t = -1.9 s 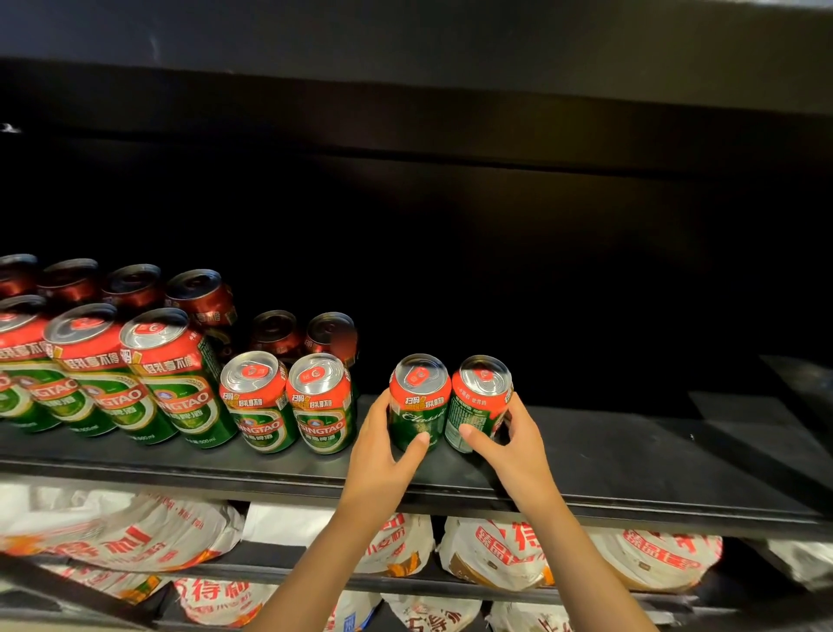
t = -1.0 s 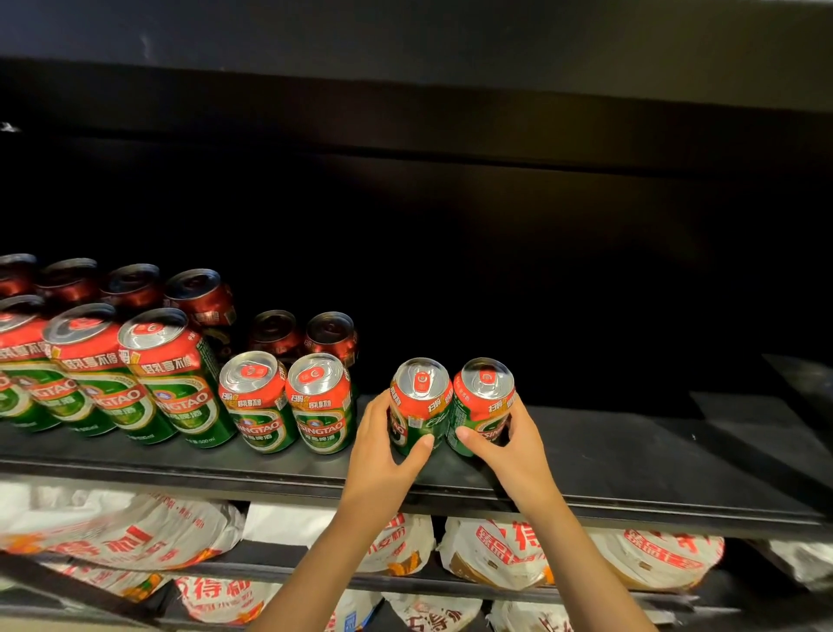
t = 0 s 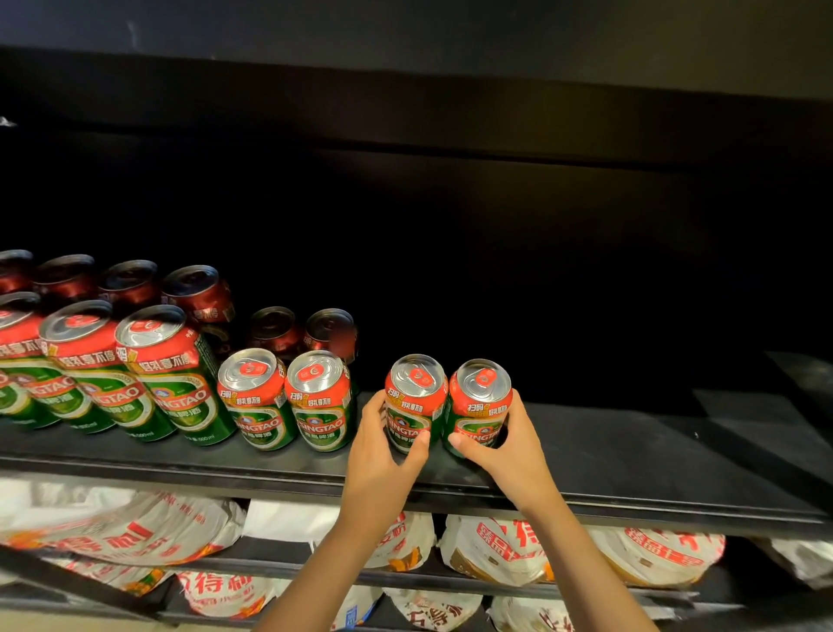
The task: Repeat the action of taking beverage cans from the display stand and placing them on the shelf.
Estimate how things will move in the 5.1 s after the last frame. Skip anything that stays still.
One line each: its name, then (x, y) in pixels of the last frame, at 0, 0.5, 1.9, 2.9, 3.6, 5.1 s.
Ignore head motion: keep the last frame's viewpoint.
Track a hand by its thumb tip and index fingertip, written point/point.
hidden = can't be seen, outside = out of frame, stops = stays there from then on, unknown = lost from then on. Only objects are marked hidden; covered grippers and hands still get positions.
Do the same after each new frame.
short green and red Tsingtao can: (414, 401) (412, 398) (390, 367) stops
short green and red Tsingtao can: (478, 405) (474, 402) (448, 367) stops
left hand: (426, 433)/(395, 387) (431, 433)/(396, 389) (401, 398)/(357, 376) (407, 419)/(367, 380) (422, 472)/(417, 433) unknown
right hand: (449, 439)/(478, 385) (448, 437)/(476, 385) (424, 407)/(447, 373) (428, 404)/(449, 368) (521, 497)/(524, 474) unknown

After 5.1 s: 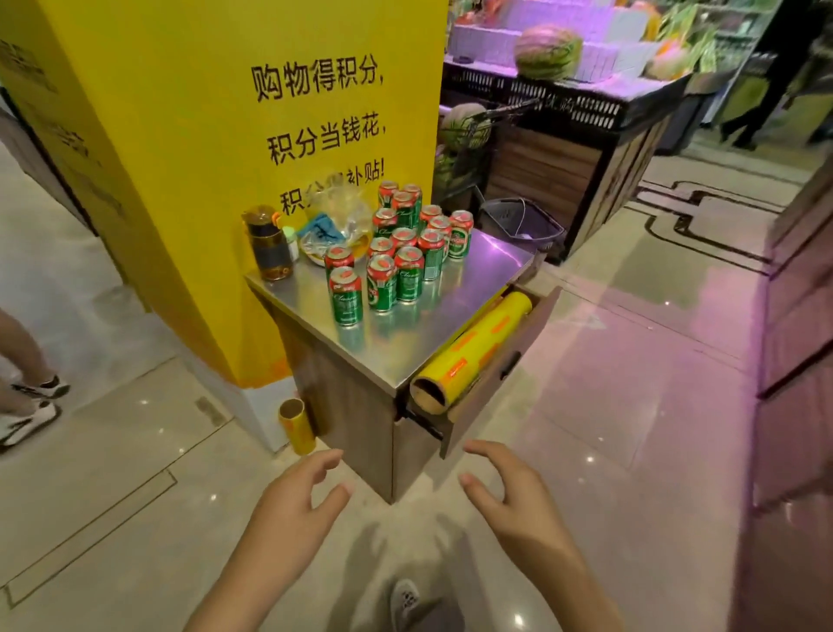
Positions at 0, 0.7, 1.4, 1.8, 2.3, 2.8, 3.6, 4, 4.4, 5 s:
short green and red Tsingtao can: (345, 297) (345, 297) (344, 292) (346, 292) (353, 336) outside hidden hidden hidden hidden
short green and red Tsingtao can: (409, 274) (409, 274) (408, 269) (411, 270) (423, 291) (299, 452) outside hidden hidden hidden
left hand: (350, 476)/(347, 443) (393, 304)/(380, 293) (364, 294)/(319, 282) (368, 291)/(338, 281) (372, 332)/(337, 324) (300, 595)/outside unknown
right hand: (460, 466)/(456, 439) (449, 306)/(445, 291) (406, 278)/(400, 253) (408, 278)/(403, 257) (425, 304)/(418, 278) (317, 478)/(275, 436) unknown

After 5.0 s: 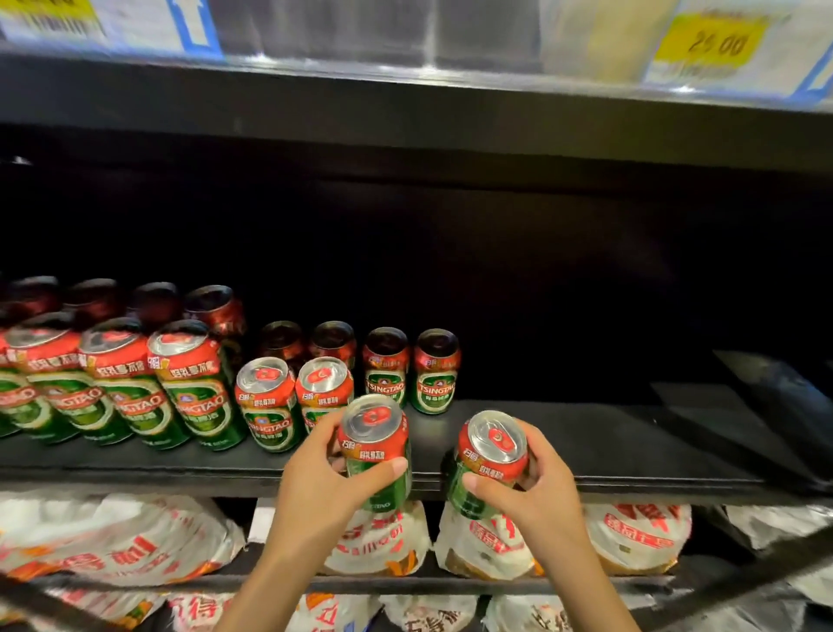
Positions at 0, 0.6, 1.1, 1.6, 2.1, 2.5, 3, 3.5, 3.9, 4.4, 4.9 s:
short green and red Tsingtao can: (375, 451) (397, 415) (396, 414) (399, 416) (398, 418) (398, 416) (398, 417) (399, 415) (397, 417) (395, 415) (388, 414)
short green and red Tsingtao can: (487, 463) (463, 414) (462, 417) (462, 417) (459, 417) (458, 419) (457, 419) (456, 417) (455, 418) (453, 417) (447, 413)
left hand: (407, 467)/(371, 412) (427, 422)/(390, 380) (415, 448)/(382, 393) (421, 444)/(377, 405) (421, 444)/(378, 406) (416, 444)/(369, 404) (415, 446)/(374, 406) (413, 450)/(375, 409) (411, 449)/(376, 410) (413, 448)/(372, 407) (406, 445)/(360, 410)
right hand: (456, 490)/(487, 427) (440, 432)/(463, 380) (431, 456)/(470, 400) (433, 458)/(469, 402) (435, 455)/(465, 401) (440, 456)/(461, 404) (437, 456)/(462, 407) (436, 457)/(459, 405) (431, 456)/(460, 407) (439, 454)/(456, 409) (437, 452)/(459, 409)

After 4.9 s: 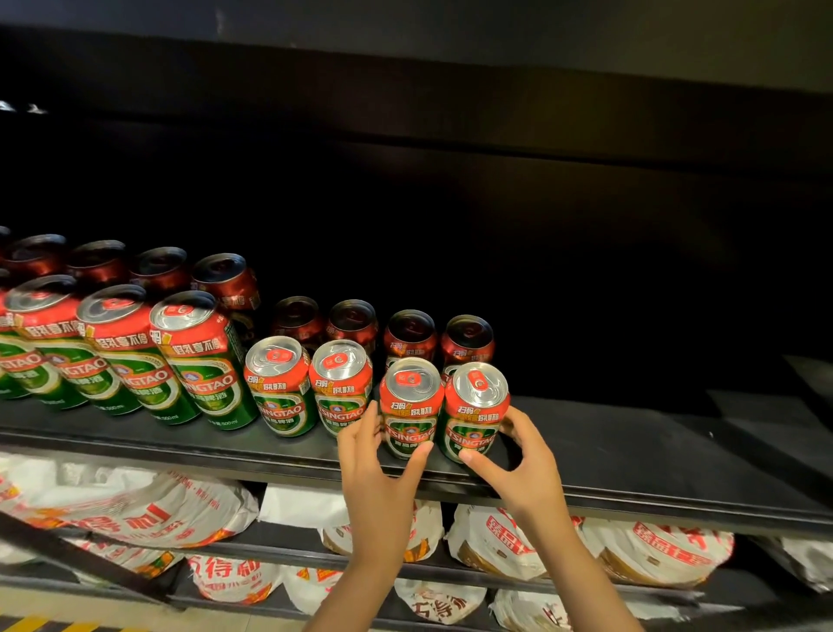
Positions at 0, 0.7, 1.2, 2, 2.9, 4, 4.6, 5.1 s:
left hand: (427, 443)/(378, 399) (419, 434)/(376, 402) (412, 446)/(380, 407) outside unknown
right hand: (460, 452)/(488, 407) (456, 446)/(477, 396) (454, 446)/(475, 394) unknown

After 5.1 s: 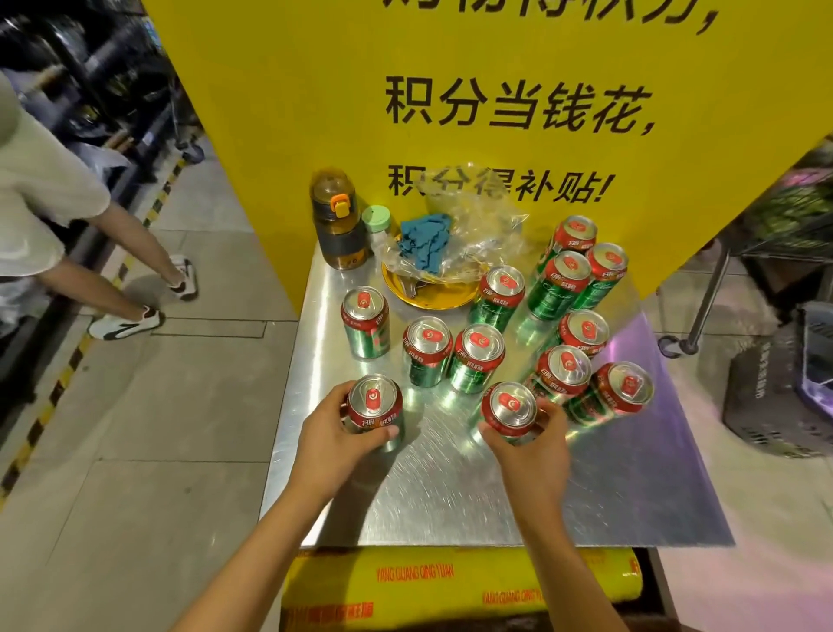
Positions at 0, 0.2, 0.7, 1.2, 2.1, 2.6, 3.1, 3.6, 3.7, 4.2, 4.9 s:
short green and red Tsingtao can: (375, 410) (355, 427) (121, 507) outside outside outside outside outside outside outside outside
short green and red Tsingtao can: (508, 413) (497, 421) (309, 450) outside outside outside outside outside outside outside outside
left hand: (400, 431)/(372, 385) (375, 444)/(347, 399) (111, 527)/(62, 487) outside outside outside outside outside outside outside outside
right hand: (479, 425)/(521, 401) (466, 433)/(504, 402) (271, 482)/(298, 429) outside outside outside outside outside outside outside outside

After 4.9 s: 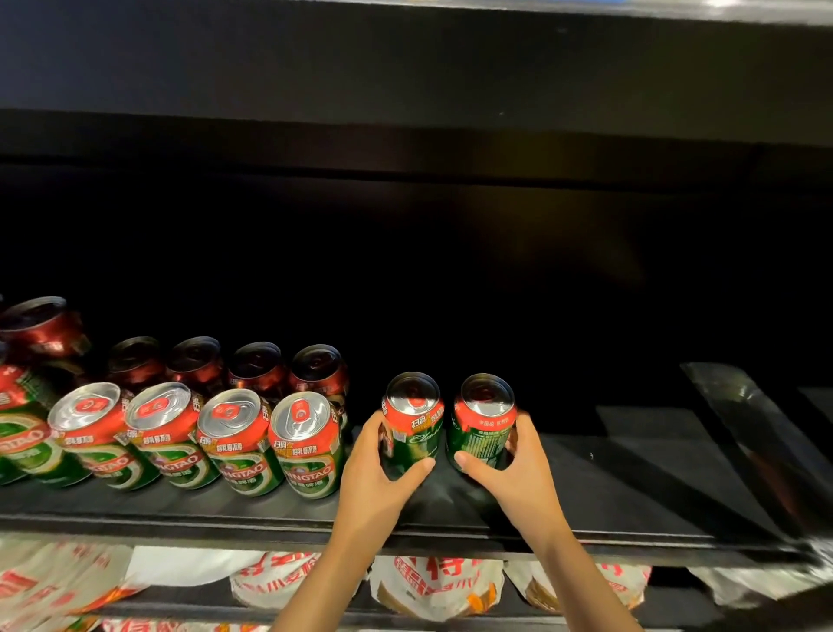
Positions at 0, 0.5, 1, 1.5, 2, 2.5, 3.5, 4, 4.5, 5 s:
short green and red Tsingtao can: (411, 421) (410, 420) (410, 423) (410, 425) (409, 427) (409, 425) (408, 421) (403, 417) (391, 416) (383, 411)
short green and red Tsingtao can: (480, 422) (479, 422) (476, 424) (475, 424) (475, 425) (475, 424) (471, 422) (465, 421) (453, 419) (444, 412)
left hand: (431, 461)/(404, 407) (423, 457)/(402, 406) (422, 460)/(397, 412) (426, 459)/(394, 410) (429, 460)/(392, 409) (427, 459)/(388, 413) (426, 459)/(387, 412) (424, 455)/(377, 416) (413, 450)/(368, 421) (404, 439)/(359, 417)
right hand: (455, 460)/(484, 417) (446, 467)/(484, 416) (447, 465)/(481, 415) (447, 465)/(480, 416) (446, 466)/(479, 414) (448, 464)/(480, 412) (448, 460)/(481, 411) (449, 467)/(471, 422) (441, 459)/(458, 419) (433, 450)/(449, 414)

